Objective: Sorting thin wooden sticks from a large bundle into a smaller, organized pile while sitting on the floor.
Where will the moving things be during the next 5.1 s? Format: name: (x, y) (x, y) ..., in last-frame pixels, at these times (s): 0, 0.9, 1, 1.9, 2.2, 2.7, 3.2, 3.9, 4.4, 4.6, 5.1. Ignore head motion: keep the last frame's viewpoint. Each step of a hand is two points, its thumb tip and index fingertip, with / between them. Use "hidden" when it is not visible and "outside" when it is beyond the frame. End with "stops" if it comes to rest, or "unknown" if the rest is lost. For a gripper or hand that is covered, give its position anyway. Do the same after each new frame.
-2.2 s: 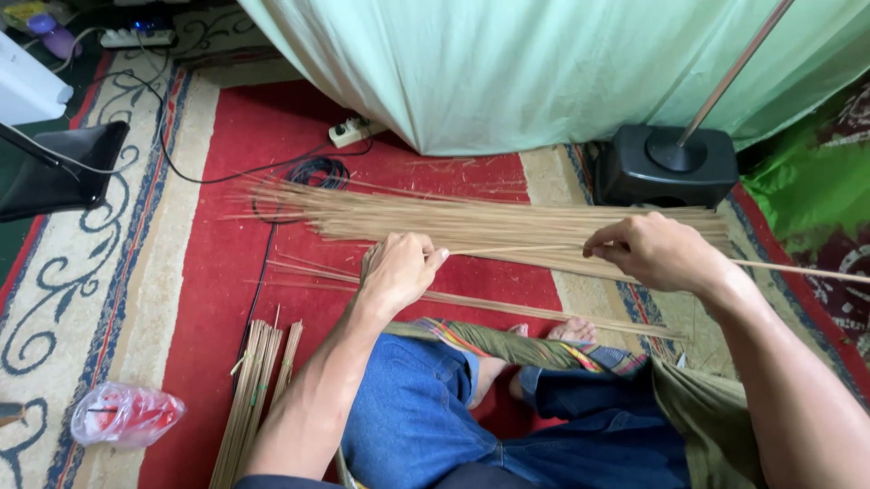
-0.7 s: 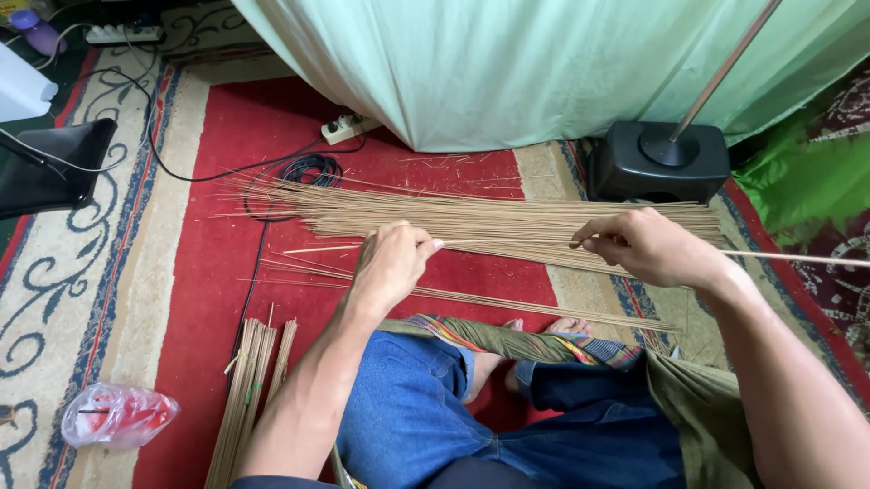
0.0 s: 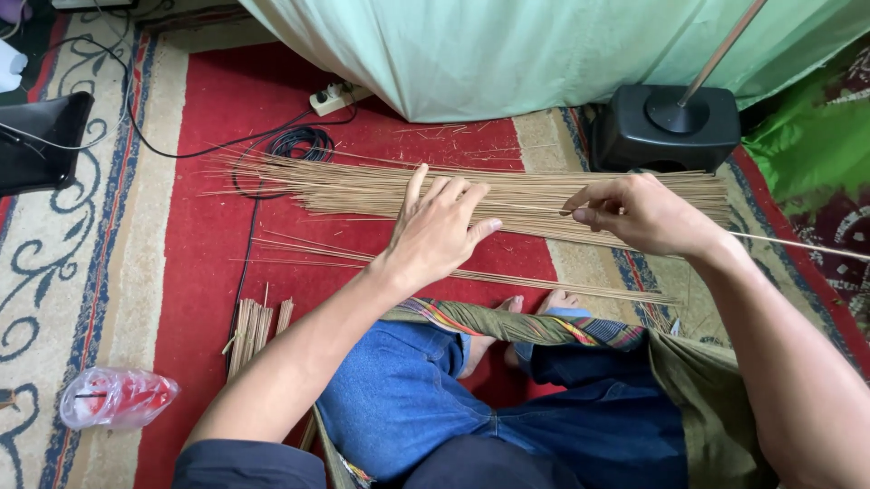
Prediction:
thin wooden stick: (585, 212) (585, 188) (581, 180) (575, 211) (566, 209) (558, 216) (530, 215) (455, 223) (433, 256) hidden hidden
left hand: (496, 220)/(483, 186) (414, 195)/(420, 208) (409, 191)/(417, 203) (477, 204)/(483, 214) (435, 212)/(439, 219) (449, 210)/(456, 218) (463, 223)/(469, 229) (443, 222)/(449, 230) (439, 257)/(442, 263) (433, 265)/(434, 267) (428, 271)/(427, 272)
right hand: (578, 216)/(572, 215) (606, 194)/(594, 190) (609, 189)/(596, 185) (577, 208)/(567, 206) (606, 208)/(596, 211) (582, 218)/(581, 229) (561, 217)/(565, 230) (514, 233)/(511, 239) (537, 274)/(533, 276) (541, 274)/(539, 278) (545, 284)/(535, 278)

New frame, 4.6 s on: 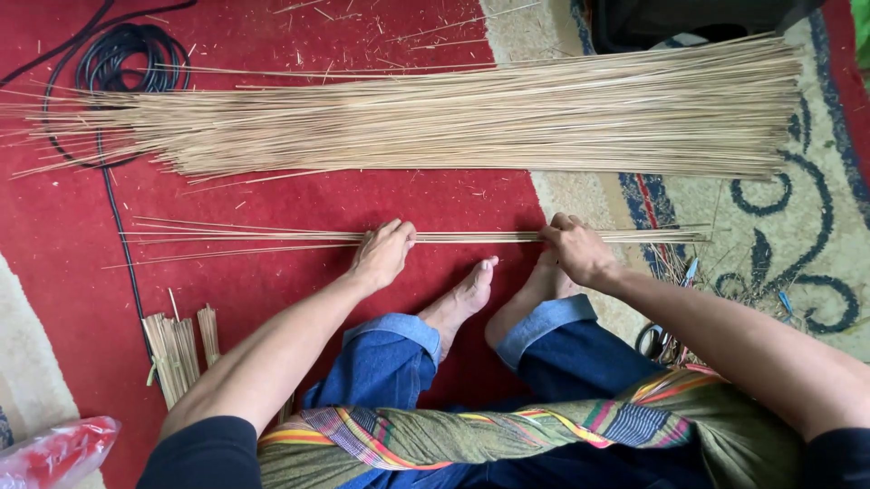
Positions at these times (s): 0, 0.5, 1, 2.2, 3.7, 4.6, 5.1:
thin wooden stick: hidden hidden hidden hidden (658, 448) outside outside
left hand: (409, 242)/(410, 243) (403, 249)/(402, 248) (375, 243)/(384, 235) (380, 165)/(387, 156) (297, 429)/(303, 383) (417, 463)/(435, 427) (316, 414)/(339, 375)
right hand: (551, 241)/(548, 243) (556, 253)/(544, 244) (555, 267)/(536, 249) (555, 152)/(549, 151) outside/(811, 465) outside outside

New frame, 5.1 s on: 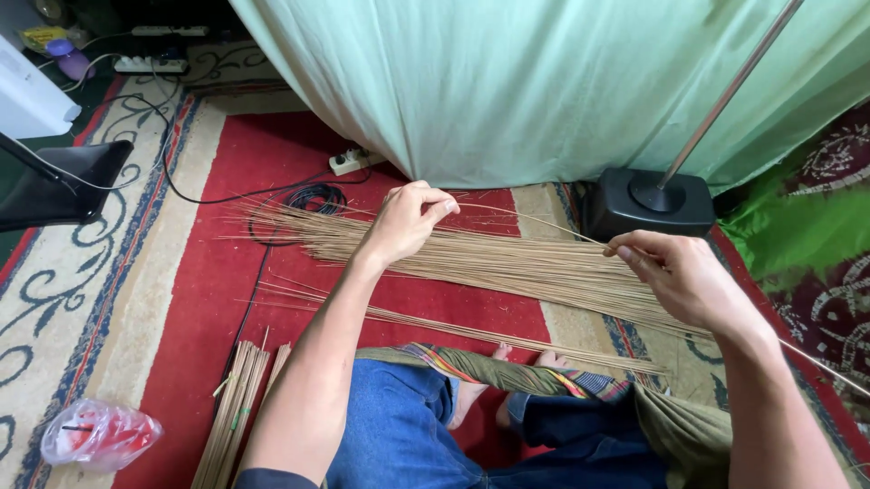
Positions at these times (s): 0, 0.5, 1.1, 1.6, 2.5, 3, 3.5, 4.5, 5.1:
thin wooden stick: (578, 235) (605, 236) (610, 239) (621, 259) (611, 244) (600, 243) (564, 238) (551, 244) (556, 247)
left hand: (449, 205)/(453, 208) (436, 210)/(437, 209) (438, 207)/(433, 208) (458, 249)/(437, 228) (445, 219)/(427, 237) (459, 226)/(441, 232) (508, 226)/(514, 234) (494, 229)/(494, 242) (509, 238)/(522, 239)
right hand: (622, 252)/(612, 257) (641, 252)/(636, 256) (643, 255)/(637, 259) (635, 266)/(630, 274) (629, 253)/(623, 259) (617, 249)/(612, 256) (572, 241)/(562, 245) (578, 255)/(567, 255) (577, 259)/(564, 256)

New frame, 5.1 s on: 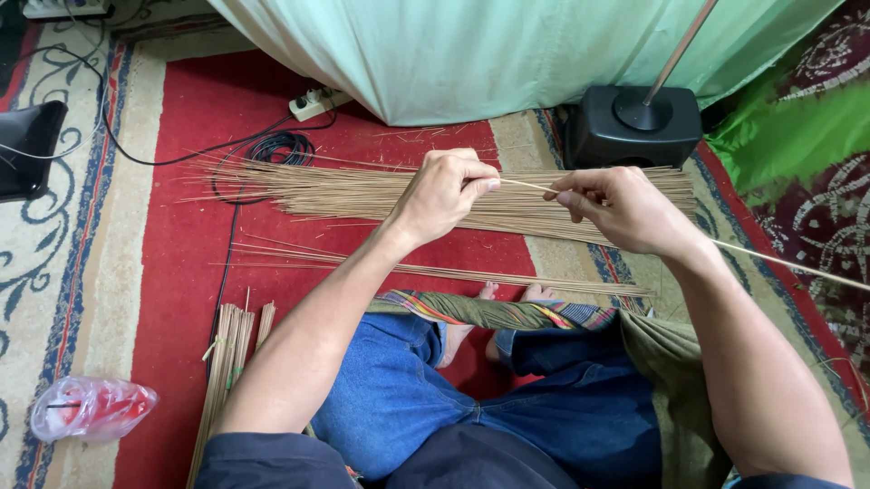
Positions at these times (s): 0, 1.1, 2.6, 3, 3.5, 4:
thin wooden stick: (541, 187) (534, 175) (524, 189) (504, 204) (514, 202) (501, 182)
left hand: (491, 181)/(505, 182) (469, 169)/(482, 170) (472, 182)/(485, 185) (482, 208)/(493, 213) (450, 200)/(460, 207) (475, 186)/(491, 185)
right hand: (563, 199)/(549, 197) (568, 188)/(552, 189) (561, 202)/(551, 209) (551, 206)/(553, 219) (569, 209)/(570, 221) (567, 193)/(552, 196)

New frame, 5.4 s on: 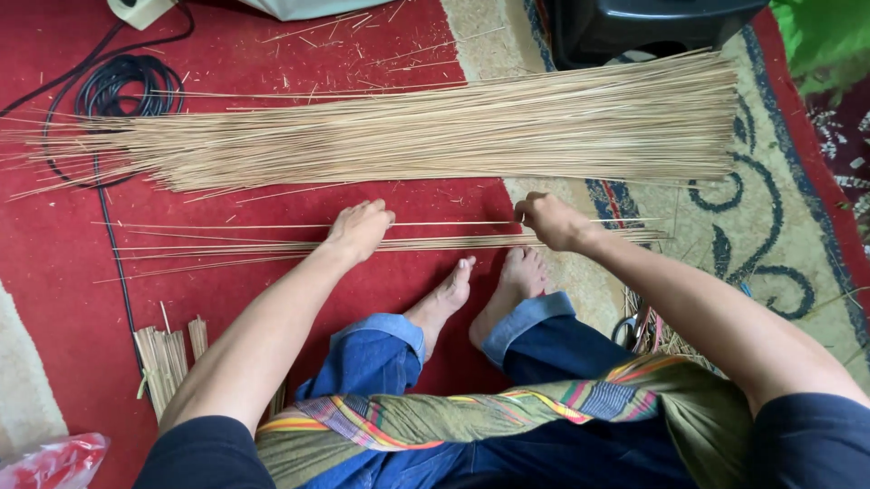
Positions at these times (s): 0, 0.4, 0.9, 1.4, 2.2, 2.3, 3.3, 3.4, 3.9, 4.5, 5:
thin wooden stick: hidden hidden hidden (468, 176) (485, 166) (470, 180) (503, 225) (504, 232) (483, 188) (492, 173) (501, 176)
left hand: (382, 227)/(388, 228) (388, 242)/(392, 230) (385, 188)/(386, 161) (378, 186)/(384, 177) (362, 187)/(360, 187) (337, 199)/(342, 211) (373, 230)/(384, 238) (378, 237)/(387, 243) (345, 204)/(351, 206) (322, 211)/(329, 214) (295, 204)/(299, 210)
right hand: (525, 223)/(520, 222) (523, 229)/(519, 224) (514, 177)/(516, 170) (523, 175)/(525, 173) (571, 163)/(573, 163) (569, 175)/(571, 172) (485, 232)/(491, 235) (482, 239)/(487, 242) (502, 199)/(496, 198) (540, 182)/(534, 184) (558, 184)/(555, 193)

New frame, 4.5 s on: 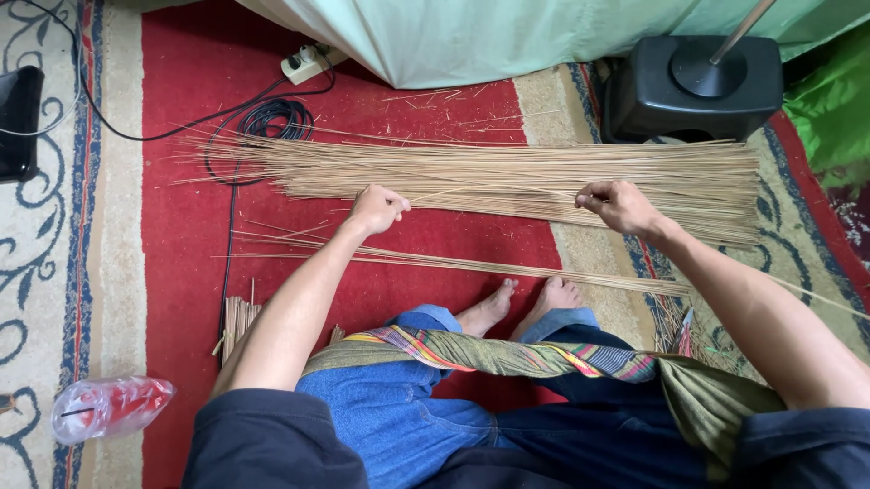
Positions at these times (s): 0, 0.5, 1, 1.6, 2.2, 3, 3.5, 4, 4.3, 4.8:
thin wooden stick: (544, 193) (551, 194) (551, 192) (547, 182) (558, 225) (549, 225) (520, 237) (460, 235) (470, 236) (422, 241)
left hand: (404, 206)/(408, 211) (386, 196)/(387, 202) (375, 195)/(370, 206) (380, 187)/(376, 200) (452, 225)/(449, 222) (456, 224)/(453, 217) (467, 230)/(469, 236) (459, 238)/(465, 242) (449, 238)/(453, 239) (431, 246)/(432, 246)
right hand: (582, 203)/(577, 206) (597, 206)/(594, 214) (585, 204)/(580, 211) (589, 199)/(585, 205) (557, 227)/(552, 234) (556, 230)/(548, 237) (540, 242)/(536, 249) (540, 247)/(537, 250) (553, 246)/(549, 246) (569, 263)/(552, 251)

